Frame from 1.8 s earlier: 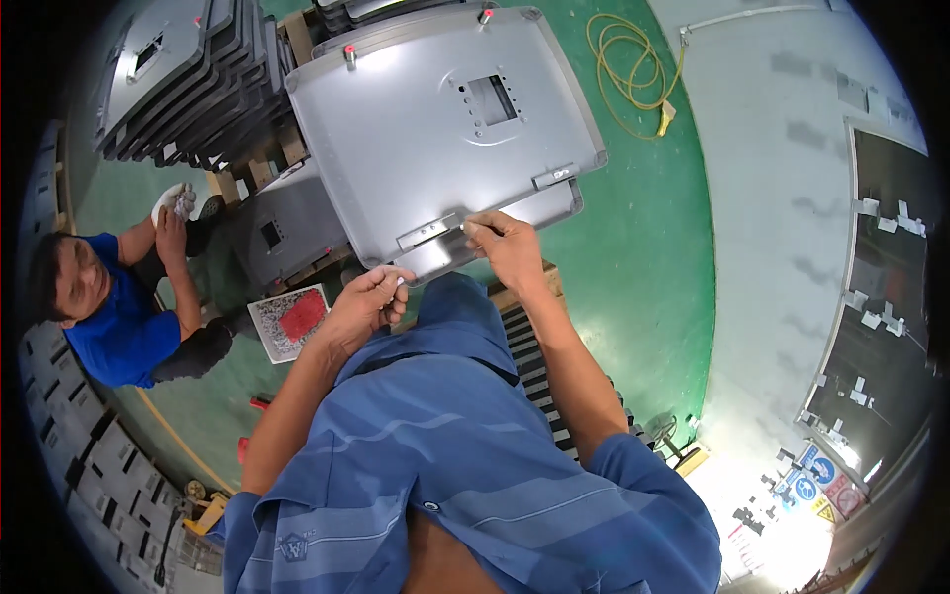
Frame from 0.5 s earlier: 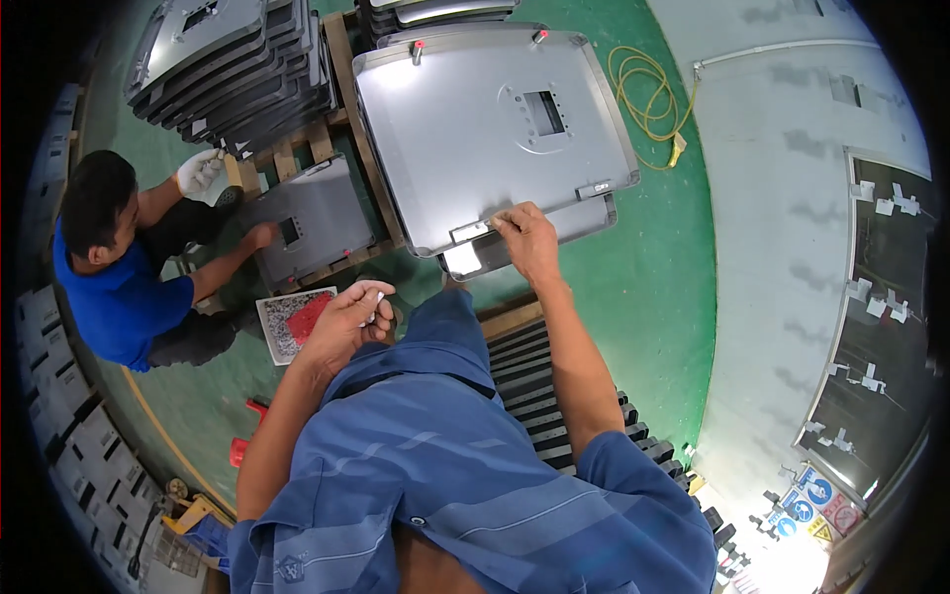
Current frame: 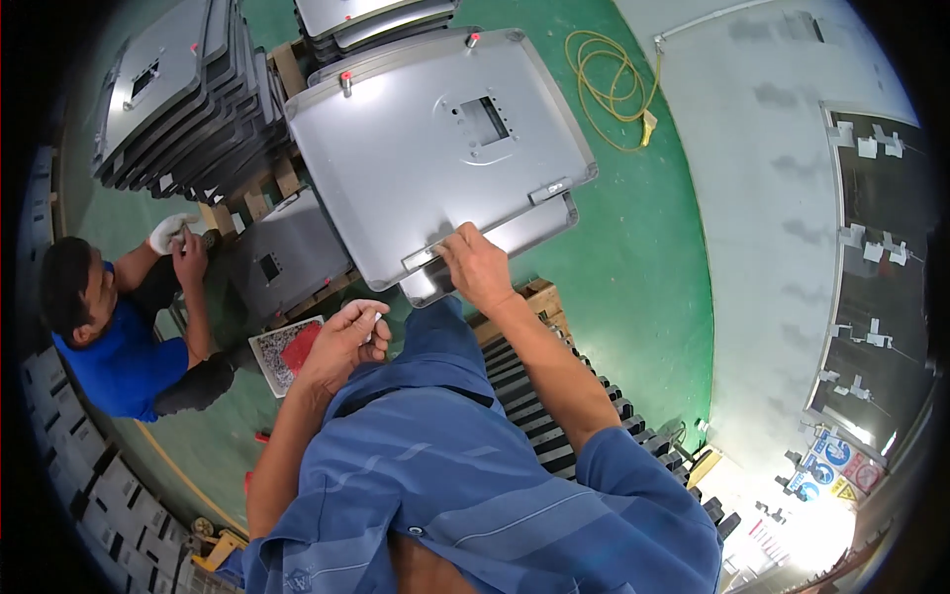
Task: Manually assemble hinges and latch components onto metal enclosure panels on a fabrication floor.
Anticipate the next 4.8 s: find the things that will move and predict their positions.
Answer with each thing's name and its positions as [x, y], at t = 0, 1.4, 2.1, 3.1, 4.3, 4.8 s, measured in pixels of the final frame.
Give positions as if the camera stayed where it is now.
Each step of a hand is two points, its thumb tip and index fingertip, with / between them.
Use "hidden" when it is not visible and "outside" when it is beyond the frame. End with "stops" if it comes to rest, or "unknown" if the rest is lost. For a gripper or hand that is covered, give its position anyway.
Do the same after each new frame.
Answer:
gray metal enclosure panel: [441, 146] [441, 146] [441, 146] [441, 146] [439, 165] [364, 240]
handful of small metal pins: [374, 321] [355, 325] [347, 341] [332, 368] hidden hidden
left hand: [372, 308]/[386, 310] [357, 301]/[373, 318] [355, 325]/[368, 332] [337, 345]/[349, 351] [341, 239]/[343, 254] [322, 340]/[331, 357]
right hand: [444, 249]/[450, 247] [439, 259]/[434, 260] [452, 265]/[455, 256] [436, 263]/[446, 264] [573, 107]/[578, 110] [518, 89]/[542, 100]

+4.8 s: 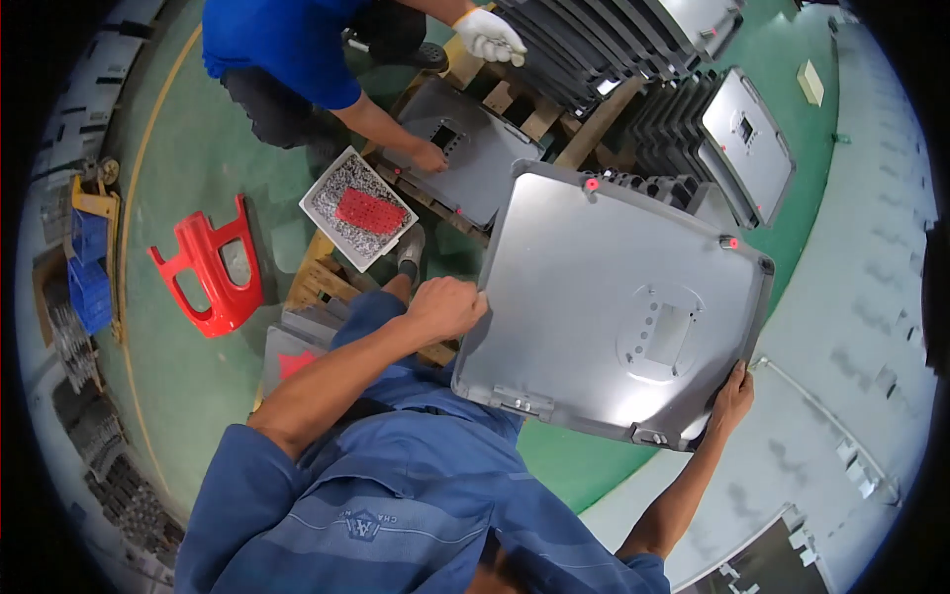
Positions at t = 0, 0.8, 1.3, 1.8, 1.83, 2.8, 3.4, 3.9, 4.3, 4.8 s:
gray metal enclosure panel: [616, 309] [512, 235] [467, 180] [465, 187] [464, 186] [467, 162] [463, 165] [472, 153] [479, 169] [479, 169]
left hand: [485, 296]/[462, 305] [424, 307]/[421, 322] [420, 242]/[418, 251] [420, 226]/[418, 238] [421, 227]/[419, 239] [389, 313]/[380, 317] [388, 311]/[385, 310] [385, 310]/[384, 305] [408, 263]/[414, 274] [535, 281]/[514, 313]
right hand: [744, 361]/[735, 371] [669, 174]/[683, 188] [560, 107]/[569, 105] [536, 110]/[546, 108] [536, 111]/[544, 109] [503, 212]/[512, 216] [510, 195]/[515, 193] [482, 202]/[486, 203] [417, 264]/[422, 261] [538, 316]/[535, 310]

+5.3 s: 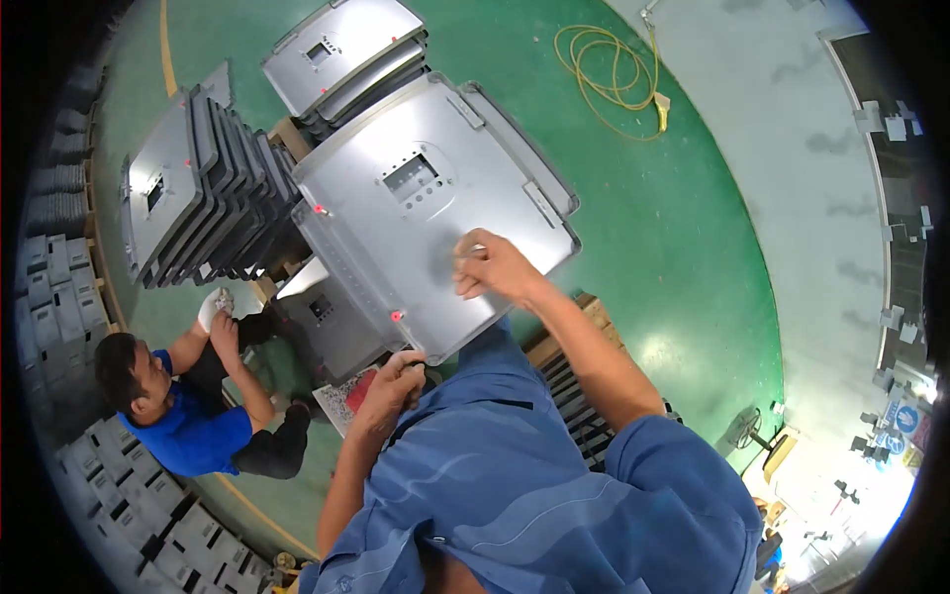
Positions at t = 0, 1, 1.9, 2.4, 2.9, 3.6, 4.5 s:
handful of small metal pins: [408, 371] [436, 333] [433, 306] [450, 290] [480, 281] stops
left hand: [420, 371]/[424, 360] [433, 324]/[438, 310] [419, 274]/[440, 283] [436, 257]/[464, 266] [468, 250]/[497, 263] [473, 263]/[492, 268] [479, 270]/[489, 272]
right hand: [457, 261]/[457, 260] [557, 207]/[560, 206] [549, 209]/[554, 208] [501, 251]/[503, 232] [492, 271]/[494, 266] [556, 205]/[557, 203] [548, 203]/[550, 202]

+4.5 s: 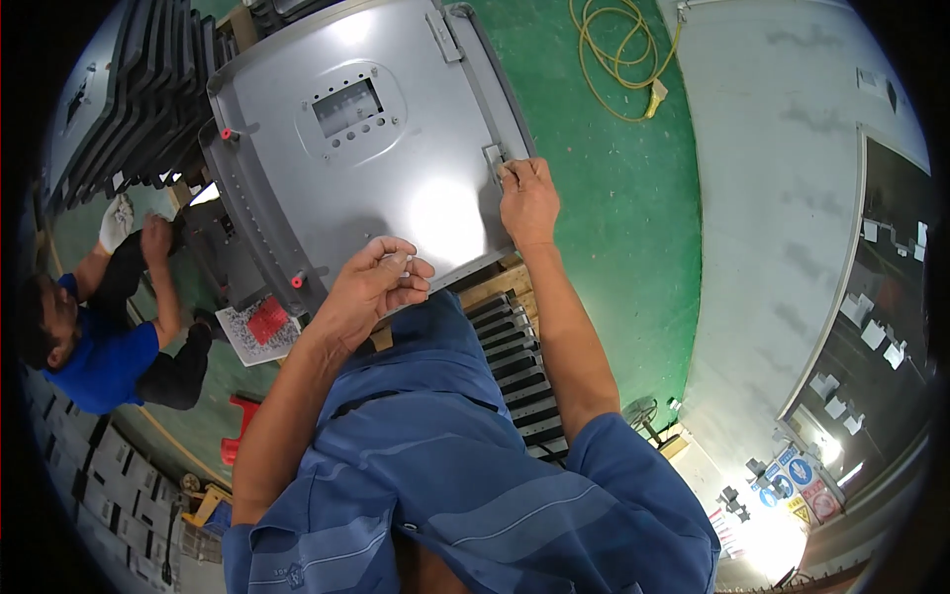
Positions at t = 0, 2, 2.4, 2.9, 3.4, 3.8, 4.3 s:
handful of small metal pins: [405, 269] [355, 231] [361, 228] [362, 198] [367, 175] [396, 208] hidden
left hand: [401, 248]/[414, 250] [350, 223]/[366, 221] [357, 220]/[363, 226] [355, 196]/[361, 198] [369, 168]/[381, 193] [387, 197]/[395, 222] [387, 225]/[399, 233]
right hand: [505, 172]/[508, 171] [460, 25]/[465, 25] [453, 27]/[459, 28] [445, 30]/[456, 26] [389, 176]/[386, 160] [407, 210]/[399, 200] [469, 40]/[476, 41]

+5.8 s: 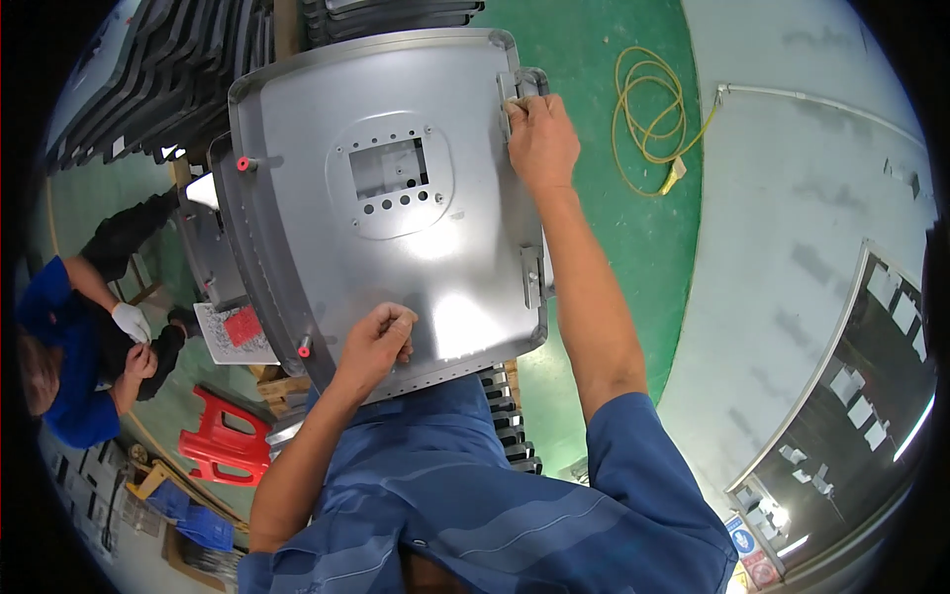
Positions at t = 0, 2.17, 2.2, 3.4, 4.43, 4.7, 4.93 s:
gray metal enclosure panel: [392, 211] [221, 254] stops
left hand: [409, 317]/[414, 323] [183, 252]/[183, 251] [184, 247]/[183, 245] [250, 369]/[246, 358] [285, 278]/[290, 271] [358, 334]/[354, 328] [347, 348]/[345, 342]
right hand: [514, 111]/[521, 110] [286, 268]/[297, 275] [285, 266]/[297, 273] [277, 367]/[282, 374] outside outside outside

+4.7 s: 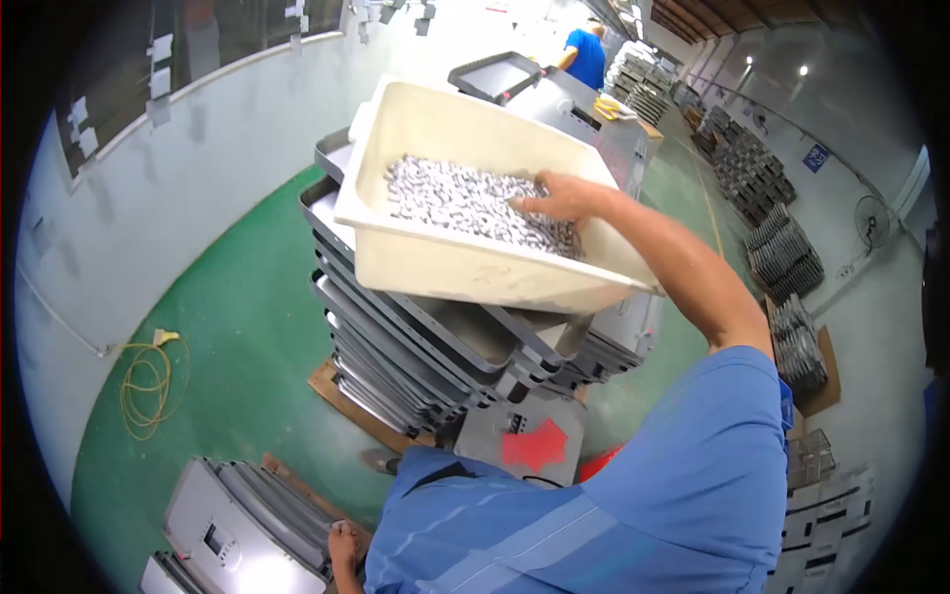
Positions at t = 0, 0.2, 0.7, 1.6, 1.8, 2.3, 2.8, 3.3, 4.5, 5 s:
handful of small metal pins: hidden [478, 195] hidden hidden hidden [301, 576] outside [254, 569] [249, 541] [251, 538]
left hand: [344, 524]/[350, 525] [346, 533]/[351, 532] [333, 542]/[350, 532] outside [296, 593]/[294, 577] [279, 575]/[276, 562] outside/[265, 588] [248, 575]/[243, 560] [243, 549]/[242, 532] [244, 547]/[243, 529]
right hand: [514, 201]/[542, 186] [477, 195]/[484, 185] [421, 347]/[418, 318] outside outside [252, 593]/[260, 593] [224, 587]/[233, 589] [193, 530]/[195, 523] [217, 475]/[218, 467] [227, 479]/[223, 471]

